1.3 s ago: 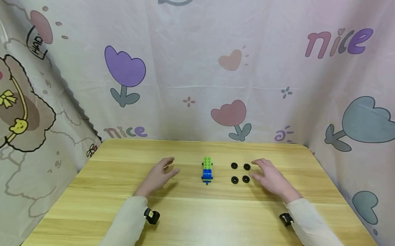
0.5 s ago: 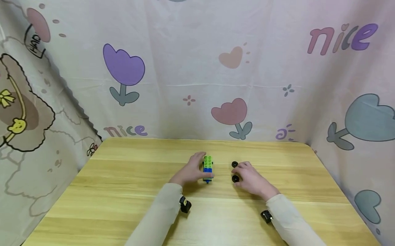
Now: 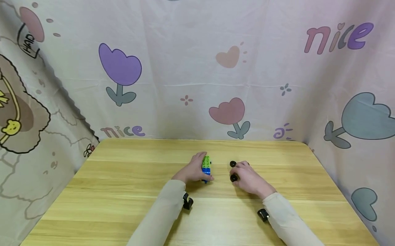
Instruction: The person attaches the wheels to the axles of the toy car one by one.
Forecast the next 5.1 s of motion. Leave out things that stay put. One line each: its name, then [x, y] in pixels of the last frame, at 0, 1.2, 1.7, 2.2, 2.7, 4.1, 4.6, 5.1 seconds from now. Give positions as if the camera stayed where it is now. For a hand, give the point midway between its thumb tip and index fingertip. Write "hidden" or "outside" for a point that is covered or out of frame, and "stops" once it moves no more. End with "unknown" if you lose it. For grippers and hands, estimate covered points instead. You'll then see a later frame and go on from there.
green and blue toy car: [207, 168] [211, 164] [212, 165] stops
black toy wheel: [234, 178] [231, 171] [228, 168] [222, 172] [219, 174] stops
right hand: [229, 180] [227, 174] [223, 171] [217, 176] stops

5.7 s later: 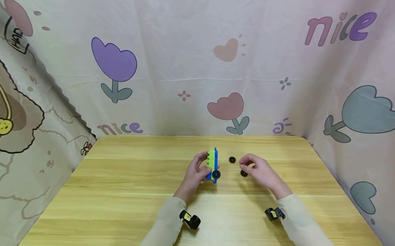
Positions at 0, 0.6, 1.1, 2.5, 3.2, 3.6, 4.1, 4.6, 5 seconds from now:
black toy wheel: [244, 173] [244, 173] [244, 172] [240, 167] [235, 163] [232, 162] [231, 160] [228, 160] [225, 159]
right hand: [237, 167] [241, 172] [240, 175] [236, 169] [231, 166] [227, 165] [226, 163] [222, 162] [219, 161]

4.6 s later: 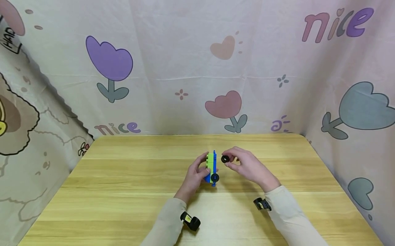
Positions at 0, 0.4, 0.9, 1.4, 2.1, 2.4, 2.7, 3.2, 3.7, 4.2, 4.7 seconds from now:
black toy wheel: [225, 159] [222, 158] [221, 157] [219, 159] [218, 161] stops
right hand: [220, 161] [217, 160] [216, 160] [214, 163] [214, 165] [213, 165] [212, 166] [213, 162] stops

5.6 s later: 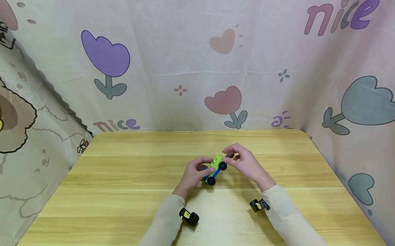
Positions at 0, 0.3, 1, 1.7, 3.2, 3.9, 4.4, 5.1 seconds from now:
green and blue toy car: [215, 169] [215, 168] [217, 164] [217, 163] [216, 164] [214, 161] [213, 163] [207, 164]
black toy wheel: [211, 181] [211, 181] [209, 175] [207, 172] hidden hidden hidden [209, 155]
black toy wheel: [223, 166] [225, 169] [227, 169] [225, 171] [219, 175] hidden hidden hidden
left hand: [211, 166] [212, 167] [207, 164] [204, 162] [205, 157] [204, 153] [204, 154] [200, 155]
right hand: [220, 157] [219, 160] [224, 162] [225, 165] [222, 171] [219, 171] [217, 173] [210, 177]

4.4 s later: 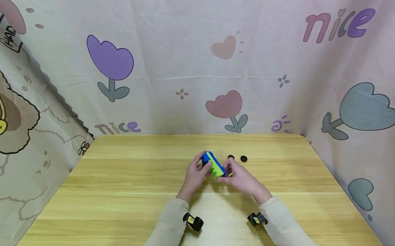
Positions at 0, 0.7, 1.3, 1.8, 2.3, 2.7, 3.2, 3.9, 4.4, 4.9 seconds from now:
right hand: [217, 176] [211, 179] [209, 182] [219, 173] [230, 158] [229, 158] [227, 159] stops

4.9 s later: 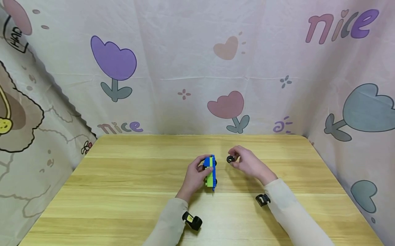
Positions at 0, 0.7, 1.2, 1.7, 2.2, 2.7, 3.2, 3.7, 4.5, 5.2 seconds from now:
black toy wheel: [230, 159] [228, 161] [222, 162] [217, 163] stops
right hand: [227, 161] [223, 163] [218, 165] [214, 166] [212, 166] [212, 165] [211, 166] [212, 163] stops

